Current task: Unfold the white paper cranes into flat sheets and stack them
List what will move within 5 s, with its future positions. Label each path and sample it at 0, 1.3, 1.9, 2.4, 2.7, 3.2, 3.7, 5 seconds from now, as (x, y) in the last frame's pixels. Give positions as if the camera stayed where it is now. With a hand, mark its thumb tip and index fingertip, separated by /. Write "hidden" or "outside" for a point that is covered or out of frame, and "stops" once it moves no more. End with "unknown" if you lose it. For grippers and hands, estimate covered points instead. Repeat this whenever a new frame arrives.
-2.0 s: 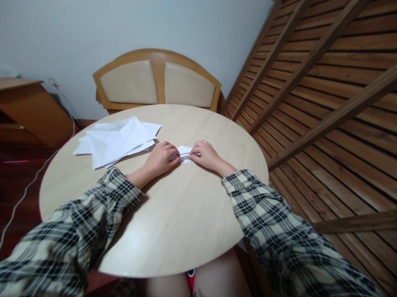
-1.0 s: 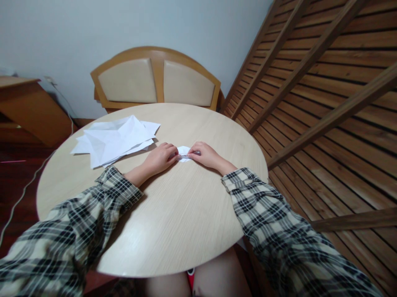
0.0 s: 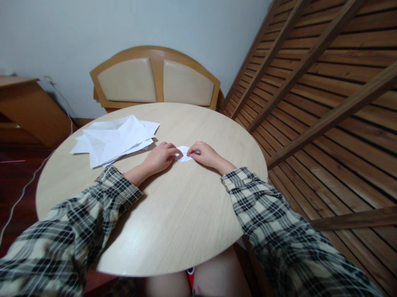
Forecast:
left hand: (172, 156)/(181, 156) (176, 157)/(184, 159) (177, 156)/(180, 158) (181, 157)/(176, 158) (181, 162)/(178, 158) (175, 159)/(184, 156) (172, 158)/(182, 154) (179, 158)/(181, 155)
right hand: (191, 154)/(188, 157) (195, 151)/(185, 151) (195, 150)/(187, 153) (194, 152)/(185, 157) (194, 152)/(185, 155) (190, 156)/(184, 159) (188, 163)/(184, 160) (187, 158)/(187, 161)

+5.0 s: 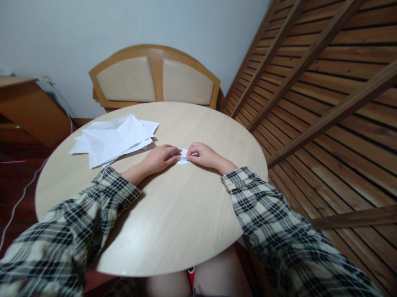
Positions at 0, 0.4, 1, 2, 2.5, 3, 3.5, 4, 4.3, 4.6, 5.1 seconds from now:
white paper crane: (183, 156) (184, 156) (184, 156) (184, 154) (184, 153) (182, 153) (181, 149) (179, 147) (179, 149) stops
left hand: (179, 157)/(181, 155) (178, 157)/(181, 154) (175, 157)/(181, 154) (176, 157)/(182, 149) (181, 158)/(178, 149) (179, 158)/(177, 151) (179, 155)/(177, 139) (176, 151)/(176, 144) (174, 150)/(174, 151) (173, 151)/(175, 151) (164, 150)/(172, 148)
right hand: (187, 157)/(187, 160) (189, 156)/(190, 159) (191, 156)/(190, 156) (183, 159)/(188, 151) (183, 158)/(189, 151) (185, 154)/(188, 153) (186, 149)/(187, 150) (186, 149)/(184, 145) (188, 150)/(183, 151) (187, 152)/(184, 153) (190, 155)/(186, 155)

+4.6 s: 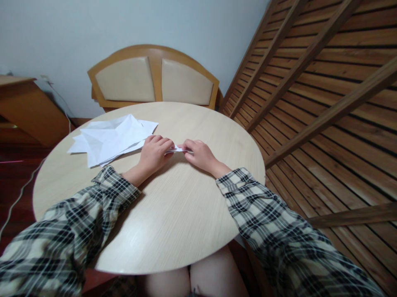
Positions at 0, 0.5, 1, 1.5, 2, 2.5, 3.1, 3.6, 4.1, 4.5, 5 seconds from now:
left hand: (172, 151)/(174, 151) (163, 150)/(171, 148) (181, 159)/(180, 155) (178, 159)/(177, 157) (179, 159)/(176, 158) (175, 156)/(177, 156) (175, 157)/(180, 157) (177, 157)/(183, 159) (176, 156)/(179, 159) (181, 160)/(177, 159) (176, 160)/(180, 157)
right hand: (186, 152)/(183, 152) (189, 155)/(185, 155) (190, 155)/(188, 156) (188, 158)/(186, 159) (186, 158)/(187, 158) (188, 155)/(189, 157) (192, 155)/(189, 156) (192, 153)/(184, 153) (194, 152)/(186, 156) (191, 156)/(183, 161) (195, 157)/(185, 154)

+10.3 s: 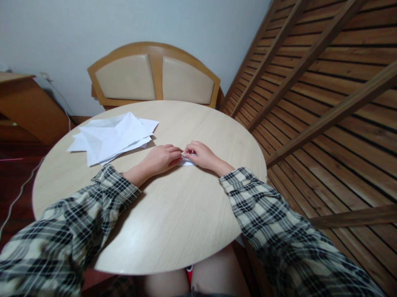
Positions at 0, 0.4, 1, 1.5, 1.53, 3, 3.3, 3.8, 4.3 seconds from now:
white paper crane: (185, 161) (185, 159) (184, 156) (182, 157) (182, 157) (175, 147) (174, 150) (174, 150) (173, 146)
left hand: (180, 158)/(181, 159) (181, 157)/(181, 156) (177, 154)/(177, 156) (177, 153)/(176, 155) (177, 153)/(176, 155) (178, 146)/(177, 146) (178, 146)/(179, 146) (179, 144)/(180, 145) (180, 146)/(177, 149)
right hand: (184, 154)/(185, 157) (184, 154)/(184, 157) (184, 154)/(183, 154) (185, 152)/(186, 155) (185, 152)/(185, 155) (180, 148)/(176, 146) (182, 151)/(174, 147) (181, 150)/(176, 149) (185, 141)/(188, 141)

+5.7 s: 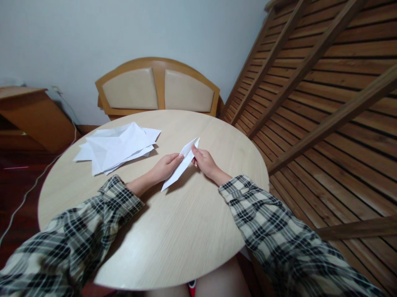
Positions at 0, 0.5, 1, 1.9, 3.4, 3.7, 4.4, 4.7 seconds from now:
left hand: (186, 158)/(184, 165) (187, 162)/(183, 169) (187, 163)/(183, 172) (191, 172)/(186, 173) (179, 151)/(177, 158) (180, 153)/(178, 156) (177, 149)/(181, 157) (183, 156)/(181, 159)
right hand: (192, 144)/(192, 161) (195, 142)/(197, 157) (186, 151)/(191, 161) (201, 138)/(197, 158) (186, 156)/(183, 156) (185, 157)/(184, 158) (184, 154)/(187, 157) (182, 154)/(186, 158)

